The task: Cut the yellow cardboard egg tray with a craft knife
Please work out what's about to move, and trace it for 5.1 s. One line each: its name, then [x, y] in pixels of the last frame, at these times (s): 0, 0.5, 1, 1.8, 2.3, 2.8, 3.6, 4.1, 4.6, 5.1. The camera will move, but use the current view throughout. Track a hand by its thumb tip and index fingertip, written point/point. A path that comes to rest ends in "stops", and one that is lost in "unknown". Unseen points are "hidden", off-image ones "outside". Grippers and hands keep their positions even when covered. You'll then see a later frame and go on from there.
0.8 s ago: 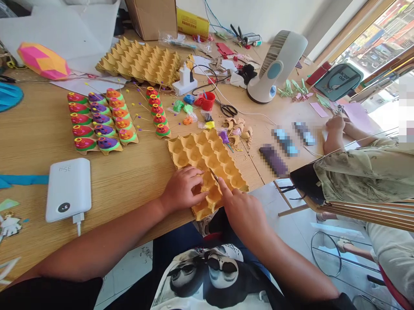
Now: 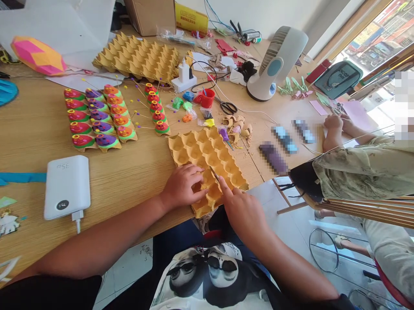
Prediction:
craft knife: [216, 177] [219, 176] [217, 175] [212, 166] [212, 164] [212, 163] [210, 161] stops
right hand: [232, 200]/[222, 178] [228, 196]/[224, 177] [225, 195]/[222, 175] [221, 185]/[216, 166] [219, 183]/[216, 165] [219, 182]/[216, 161] [218, 182]/[215, 162] [217, 181]/[214, 160] [216, 183]/[212, 160] [218, 181]/[213, 159]

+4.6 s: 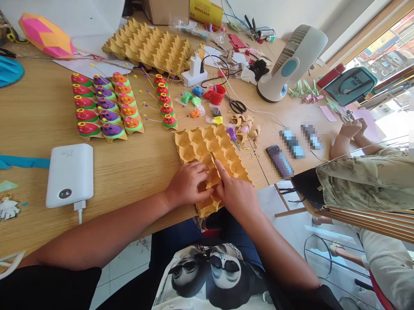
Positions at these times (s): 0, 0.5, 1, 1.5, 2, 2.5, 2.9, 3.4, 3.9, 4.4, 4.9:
yellow cardboard egg tray: [212, 166] [211, 169] [211, 168] [213, 174] stops
left hand: [212, 189]/[208, 183] [213, 190]/[207, 185] [203, 171]/[202, 167] [210, 183]/[205, 176] stops

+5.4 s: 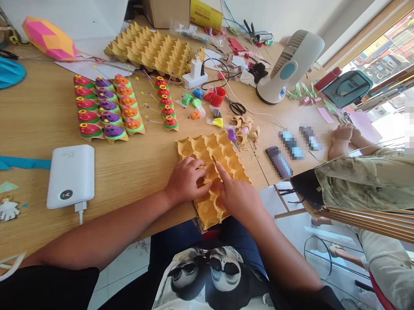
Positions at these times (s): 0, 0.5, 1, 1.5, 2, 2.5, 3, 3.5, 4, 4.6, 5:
right hand: [222, 183]/[219, 163] [222, 184]/[219, 164] [223, 186]/[219, 165] [223, 185]/[220, 165] [224, 188]/[220, 166] [225, 189]/[221, 167] [226, 186]/[221, 167] [227, 175]/[219, 160] [223, 175]/[218, 159] [225, 179]/[220, 162] [226, 179]/[219, 161]

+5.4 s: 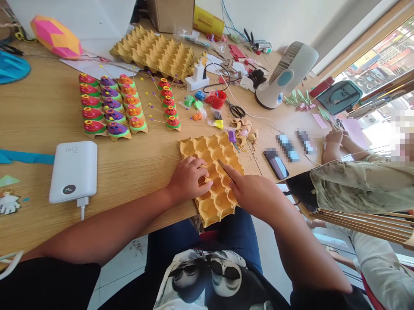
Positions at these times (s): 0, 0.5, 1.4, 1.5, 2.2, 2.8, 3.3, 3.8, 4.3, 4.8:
craft knife: [223, 165] [218, 164] [217, 165] [217, 163] [218, 164] [217, 163] [218, 166] [217, 164] [214, 159] [216, 163]
right hand: [230, 181]/[224, 162] [225, 183]/[221, 162] [224, 186]/[221, 166] [223, 184]/[220, 164] [225, 179]/[220, 162] [223, 181]/[219, 163] [223, 184]/[219, 164] [224, 182]/[220, 163] [218, 176]/[218, 158] [224, 183]/[220, 164]

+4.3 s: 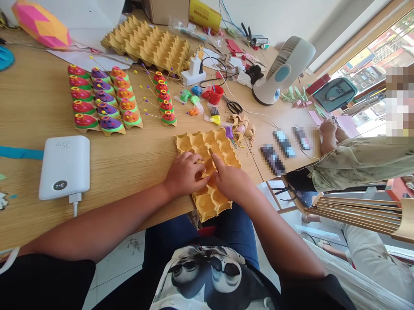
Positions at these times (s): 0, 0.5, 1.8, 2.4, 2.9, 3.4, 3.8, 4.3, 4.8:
right hand: [216, 172]/[215, 154] [222, 178]/[217, 159] [222, 179]/[218, 159] [223, 182]/[219, 161] [222, 179]/[220, 159] [220, 177]/[217, 157] [221, 177]/[217, 159] [220, 173]/[216, 157] [222, 178]/[218, 159]

